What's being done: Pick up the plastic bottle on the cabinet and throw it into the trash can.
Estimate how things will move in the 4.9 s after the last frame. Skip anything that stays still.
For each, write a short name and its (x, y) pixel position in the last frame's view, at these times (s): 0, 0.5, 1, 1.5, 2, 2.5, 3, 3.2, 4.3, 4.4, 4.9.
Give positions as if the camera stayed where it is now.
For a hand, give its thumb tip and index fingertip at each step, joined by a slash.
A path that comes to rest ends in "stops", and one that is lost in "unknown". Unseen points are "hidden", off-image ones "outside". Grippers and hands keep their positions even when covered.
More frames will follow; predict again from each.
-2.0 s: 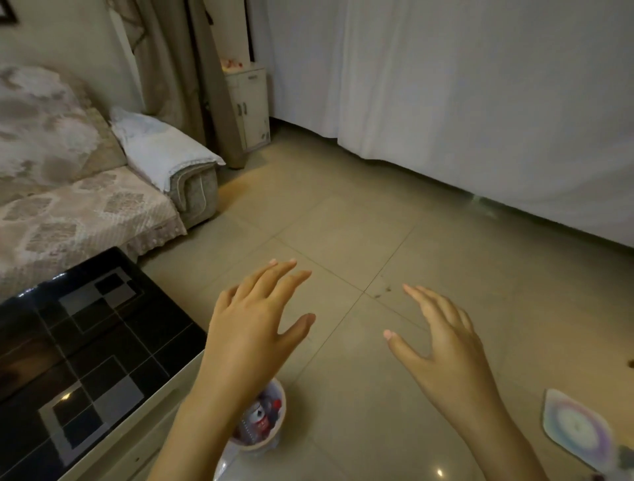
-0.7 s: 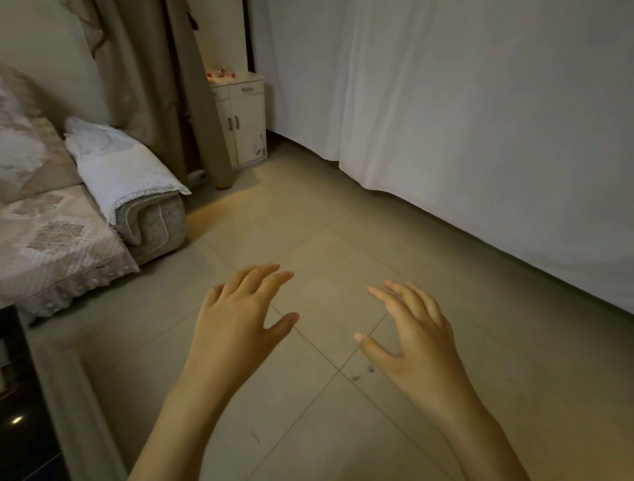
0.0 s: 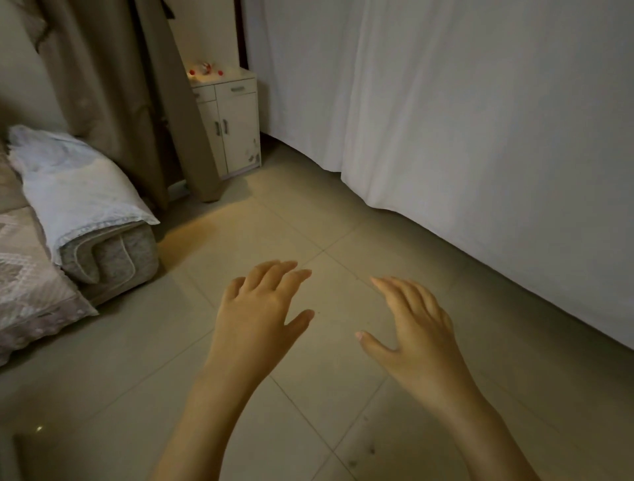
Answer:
left hand: (311, 312)/(306, 268) (327, 199)/(316, 177) (310, 139)/(299, 119) (292, 88)/(284, 71) (273, 80)/(264, 68) (256, 60)/(246, 56) (243, 45)/(235, 40) (240, 48)/(232, 43) (213, 59)/(203, 55) (211, 62)/(202, 59) (205, 69)/(198, 64)
right hand: (358, 330)/(370, 274) (360, 197)/(365, 169) (327, 140)/(329, 120) (306, 85)/(309, 72) (288, 72)/(286, 62) (266, 57)/(265, 49) (253, 47)/(254, 40) (249, 49)/(249, 44) (221, 62)/(217, 58) (222, 65)/(216, 61) (222, 69)/(213, 65)

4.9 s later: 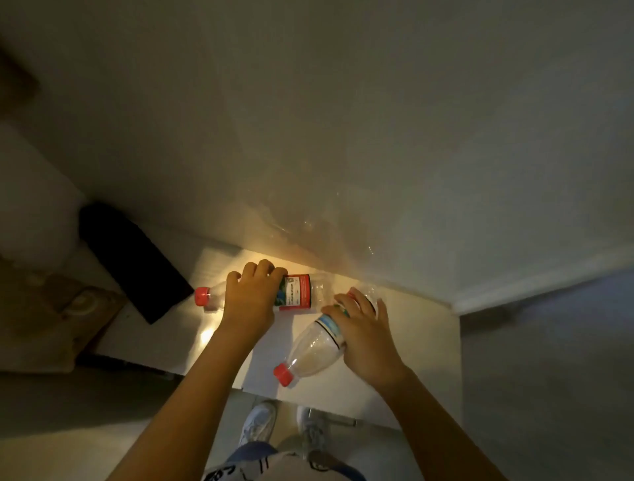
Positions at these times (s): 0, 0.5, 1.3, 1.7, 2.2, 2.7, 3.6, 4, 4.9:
clear plastic water bottle with red cap: (267, 293) (276, 311) (267, 356) (221, 384) outside outside hidden hidden hidden
clear plastic water bottle with red cap: (329, 335) (348, 345) (325, 338) (289, 367) outside outside hidden hidden hidden
left hand: (281, 298)/(285, 263) (302, 315)/(287, 275) (248, 328)/(252, 322) (213, 381)/(240, 370) outside unknown
right hand: (338, 343)/(324, 302) (359, 342)/(338, 310) (329, 373)/(331, 318) (282, 402)/(279, 345) outside unknown

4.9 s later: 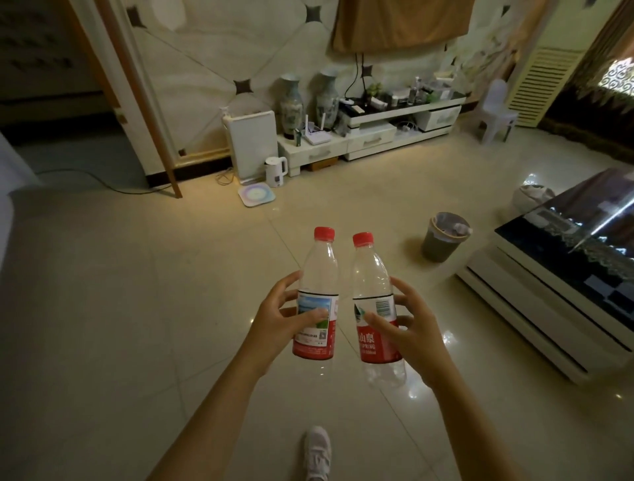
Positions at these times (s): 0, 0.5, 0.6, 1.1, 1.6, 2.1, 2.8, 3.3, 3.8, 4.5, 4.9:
clear plastic water bottle with red cap: (317, 305) (300, 188) (299, 172) (314, 123) (356, 98) (387, 86) (432, 73) (470, 73) (503, 96) (488, 175) (473, 206)
clear plastic water bottle with red cap: (375, 312) (342, 195) (339, 181) (353, 139) (385, 108) (413, 98) (452, 91) (486, 88) (506, 112) (478, 185) (461, 215)
left hand: (326, 311)/(301, 271) (305, 183)/(288, 164) (303, 167)/(289, 151) (316, 118)/(312, 108) (358, 91)/(353, 87) (388, 82)/(385, 76) (433, 69)/(434, 66) (471, 68)/(476, 66) (502, 89)/(513, 92) (488, 167)/(495, 173) (471, 199)/(482, 205)
right hand: (369, 316)/(387, 277) (335, 186)/(350, 167) (331, 171)/(346, 156) (344, 125)/(361, 118) (381, 95)/(395, 90) (408, 84)/(423, 81) (447, 76)/(463, 76) (482, 72)/(499, 73) (505, 94)/(521, 96) (482, 168)/(491, 174) (465, 201)/(471, 206)

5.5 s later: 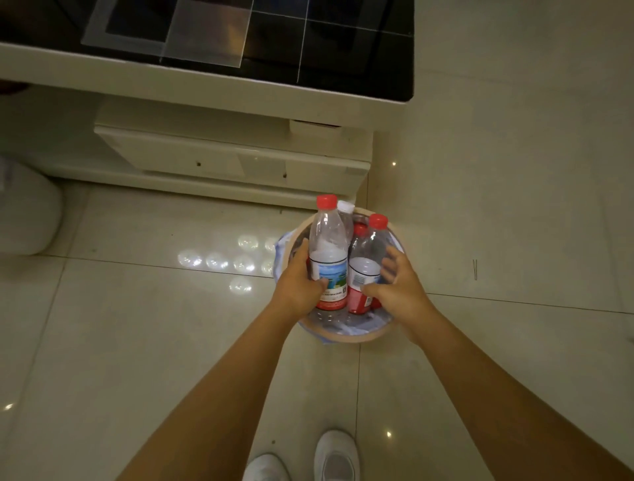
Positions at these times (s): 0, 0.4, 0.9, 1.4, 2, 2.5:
clear plastic water bottle with red cap: (330, 263) (329, 267) (316, 263) (263, 258) (113, 206) (69, 195)
clear plastic water bottle with red cap: (367, 271) (377, 263) (377, 263) (330, 267) (195, 214) (159, 217)
gray trash can with peach rim and plastic liner: (346, 279) (346, 279) (359, 273) (312, 272) (192, 226) (156, 223)
left hand: (328, 282)/(316, 234) (321, 286)/(313, 239) (276, 276)/(279, 238) (206, 254)/(207, 227) (24, 208)/(25, 173) outside
right hand: (359, 286)/(381, 245) (347, 300)/(349, 266) (266, 296)/(273, 253) (201, 288)/(226, 241) (55, 240)/(74, 199) (21, 223)/(31, 185)

